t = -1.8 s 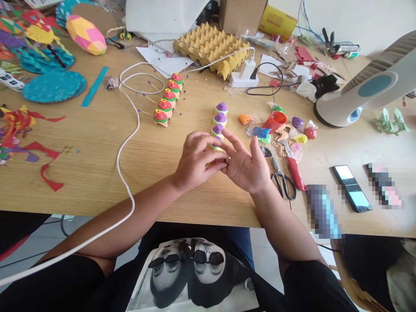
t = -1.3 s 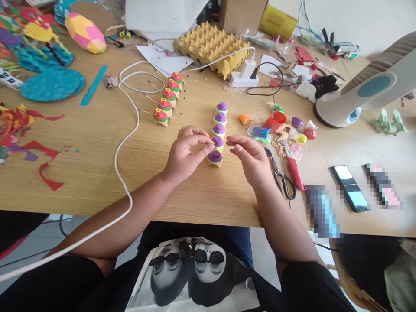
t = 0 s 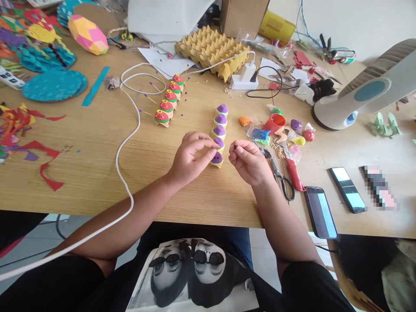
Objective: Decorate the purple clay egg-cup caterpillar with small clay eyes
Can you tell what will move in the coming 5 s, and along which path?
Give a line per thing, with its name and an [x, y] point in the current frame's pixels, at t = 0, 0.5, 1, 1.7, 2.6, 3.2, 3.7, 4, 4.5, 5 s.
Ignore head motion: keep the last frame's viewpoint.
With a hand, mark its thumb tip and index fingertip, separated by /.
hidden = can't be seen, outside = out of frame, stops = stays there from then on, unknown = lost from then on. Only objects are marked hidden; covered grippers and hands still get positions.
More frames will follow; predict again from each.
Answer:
tiny black clay piece: [234, 150] [231, 152] [232, 148] [223, 156] [223, 159] [224, 160] [225, 160] [225, 161] [210, 141] [221, 157]
left hand: [216, 149]/[220, 148] [218, 152]/[221, 150] [216, 151]/[221, 149] [225, 158]/[224, 154] [223, 159]/[223, 157] [223, 162]/[226, 158] [223, 162]/[226, 158] [223, 162]/[224, 162] [209, 143]/[208, 143] [223, 158]/[219, 157]
right hand: [236, 148]/[236, 143] [235, 153]/[234, 149] [233, 151]/[231, 143] [222, 155]/[225, 163] [223, 156]/[224, 163] [223, 159]/[224, 166] [223, 160]/[223, 164] [223, 162]/[224, 165] [247, 140]/[250, 141] [226, 152]/[224, 162]

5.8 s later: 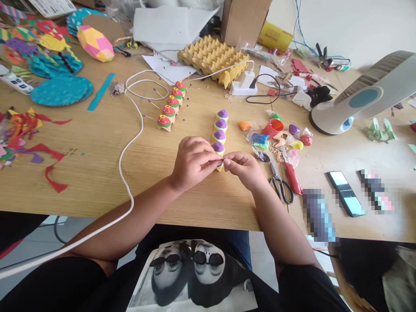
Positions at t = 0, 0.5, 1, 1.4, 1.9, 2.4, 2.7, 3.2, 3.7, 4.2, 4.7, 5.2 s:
tiny black clay piece: [223, 159] [220, 154] [215, 147] [222, 155] [223, 159] stops
left hand: [222, 160]/[222, 159] [217, 156]/[221, 151] [212, 149]/[216, 145] [218, 155]/[222, 153] [223, 160]/[222, 160] stops
right hand: [223, 160]/[224, 166] [234, 149]/[237, 166] [234, 149]/[231, 157] [229, 152]/[226, 160] [223, 155]/[228, 173] [221, 159]/[223, 168] [221, 159]/[224, 170] [236, 152]/[237, 153] [236, 150]/[238, 143] [239, 149]/[238, 141] [234, 153]/[240, 143] [236, 158]/[240, 143]

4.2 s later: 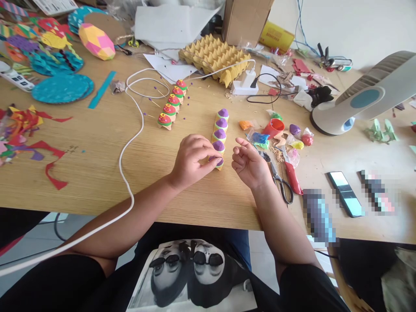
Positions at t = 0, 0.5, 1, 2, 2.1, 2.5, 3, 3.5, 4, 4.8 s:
right hand: [239, 148]/[239, 140] [235, 152]/[241, 142] [236, 157]/[241, 142] [225, 159]/[223, 162] [225, 159]/[223, 162] [230, 158]/[227, 153] [225, 158]/[224, 162] stops

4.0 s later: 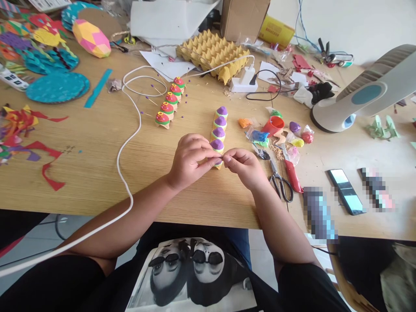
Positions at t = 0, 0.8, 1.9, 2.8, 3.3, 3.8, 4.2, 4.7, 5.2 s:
right hand: [224, 156]/[224, 161] [223, 156]/[224, 160] [222, 157]/[223, 162] [235, 147]/[237, 151] [236, 147]/[236, 144] [234, 150]/[236, 139] [226, 156]/[222, 158] [227, 154]/[227, 164] [223, 156]/[227, 167]

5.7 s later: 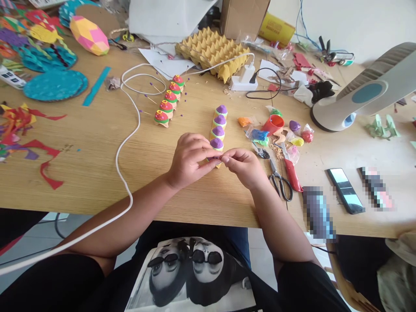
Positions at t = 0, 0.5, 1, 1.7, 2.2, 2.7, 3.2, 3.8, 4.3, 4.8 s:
left hand: [222, 158]/[220, 156] [221, 158]/[221, 153] [221, 157]/[221, 153] [220, 157]/[221, 153] [222, 159]/[220, 156] [219, 155]/[219, 155] [219, 155]/[221, 155] [217, 152]/[221, 151] [213, 159]/[212, 161] [214, 158]/[213, 162]
right hand: [221, 157]/[222, 160] [230, 149]/[231, 161] [228, 152]/[226, 158] [229, 149]/[226, 157] [222, 155]/[221, 164] [225, 154]/[222, 158] [223, 155]/[223, 158] [222, 157]/[222, 159] [218, 158]/[219, 162] [218, 159]/[218, 162]

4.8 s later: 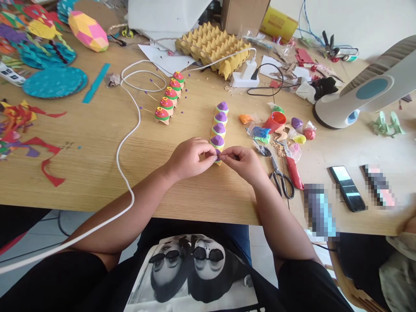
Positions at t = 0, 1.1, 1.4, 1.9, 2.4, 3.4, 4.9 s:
left hand: [215, 156]/[214, 159] [210, 161]/[201, 165] [210, 161]/[200, 165] [211, 159]/[202, 164] [211, 158]/[205, 162] [212, 157]/[204, 161] [211, 159]/[214, 162]

